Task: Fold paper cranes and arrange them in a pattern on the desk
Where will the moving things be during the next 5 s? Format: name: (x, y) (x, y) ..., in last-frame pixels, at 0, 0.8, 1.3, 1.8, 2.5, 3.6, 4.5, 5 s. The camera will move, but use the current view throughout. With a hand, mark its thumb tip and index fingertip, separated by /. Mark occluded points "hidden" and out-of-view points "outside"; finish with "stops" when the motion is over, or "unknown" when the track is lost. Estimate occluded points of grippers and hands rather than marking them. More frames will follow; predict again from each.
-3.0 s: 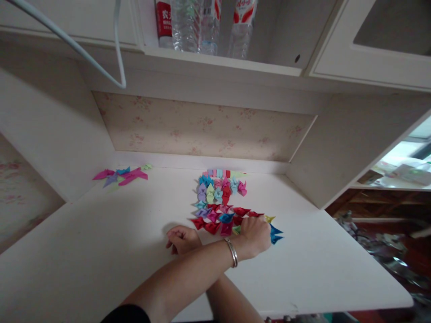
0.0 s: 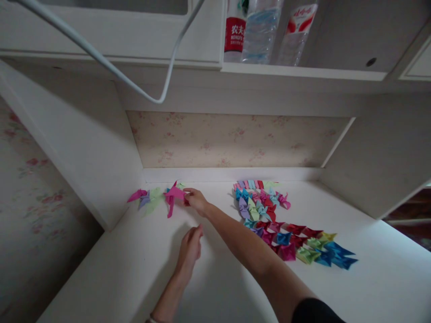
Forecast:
large pink paper pinwheel: (175, 195) (217, 238) (224, 252) (248, 274) (280, 305) (288, 308) (281, 311) (281, 311)
left hand: (201, 225)/(202, 236) (207, 236)/(207, 234) (214, 245)/(212, 248) (239, 267)/(236, 269) (271, 295)/(262, 304) (227, 248)/(222, 261) (224, 250)/(219, 263) (219, 253)/(218, 265)
right hand: (184, 195)/(182, 191) (239, 241)/(233, 231) (239, 251)/(230, 250) (258, 265)/(251, 268) (297, 302)/(296, 288) (309, 288)/(308, 296) (226, 238)/(225, 242) (188, 196)/(187, 193)

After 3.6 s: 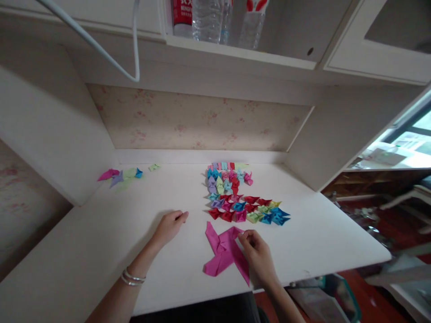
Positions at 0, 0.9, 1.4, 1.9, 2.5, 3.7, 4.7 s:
light green paper boat: (154, 167) (154, 167) (154, 167) (151, 168) (171, 188) (193, 210) (193, 212)
left hand: (188, 213)/(183, 224) (186, 215)/(180, 225) (182, 218)/(179, 226) (183, 219)/(187, 226) (184, 212)/(179, 222) (188, 215)/(190, 215) (188, 214)/(191, 219)
right hand: (242, 234)/(243, 241) (183, 204)/(183, 207) (161, 176)/(161, 174) (154, 172)/(156, 170) (182, 191)/(178, 188) (202, 209)/(200, 206) (202, 210)/(197, 209)

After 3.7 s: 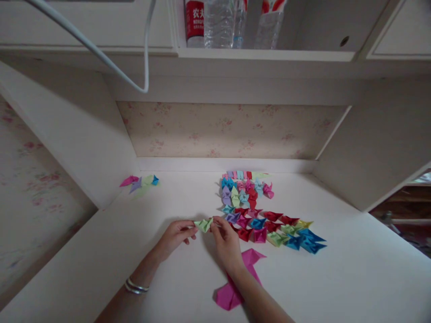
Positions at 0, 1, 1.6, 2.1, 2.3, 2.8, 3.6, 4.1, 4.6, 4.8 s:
light green paper boat: (204, 224) (204, 226) (252, 219) (333, 230) (322, 228) stops
left hand: (198, 229)/(201, 229) (198, 229)/(201, 233) (200, 230)/(203, 230) (199, 229)/(202, 229) (198, 228)/(201, 228) (198, 228)/(201, 229) (198, 228)/(201, 229) (185, 211)/(187, 211) (157, 181)/(154, 179) (156, 181)/(154, 180)
right hand: (214, 224)/(212, 220) (213, 225)/(208, 223) (264, 219)/(262, 214) (343, 227)/(340, 227) (335, 225)/(332, 225) unknown

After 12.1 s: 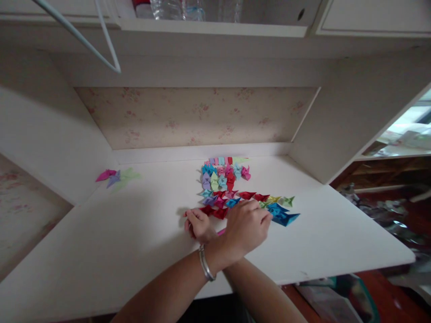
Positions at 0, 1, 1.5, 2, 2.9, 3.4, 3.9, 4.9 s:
blue paper boat: (275, 211) (297, 210) (293, 211) stops
lavender paper crane: (114, 179) (114, 179) (114, 179) (114, 179) (114, 179) (114, 179) (114, 178) (169, 200)
left hand: (270, 215)/(271, 222) (289, 208)/(288, 211) (222, 199)/(221, 205) (157, 207)/(155, 219) (152, 214)/(146, 219) unknown
right hand: (196, 206)/(193, 217) (186, 212)/(183, 221) (183, 216)/(184, 221) (181, 217)/(181, 222) (141, 188)/(140, 191) (114, 186)/(114, 184) (117, 183)/(115, 184) (171, 206)/(170, 200)

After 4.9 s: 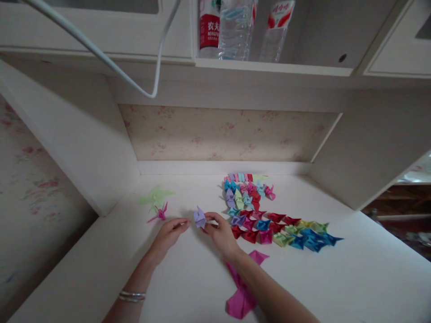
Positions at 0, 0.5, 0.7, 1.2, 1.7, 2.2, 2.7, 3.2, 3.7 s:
lavender paper crane: (200, 218) (203, 225) (202, 224) (203, 226) (203, 226) (204, 226) (204, 225) (209, 219) (264, 194)
right hand: (205, 225)/(202, 217) (208, 230)/(207, 223) (207, 232)/(206, 225) (209, 224)/(205, 223) (209, 223)/(205, 224) (209, 222)/(206, 223) (211, 222)/(207, 224) (216, 217)/(213, 216) (270, 197)/(267, 196)

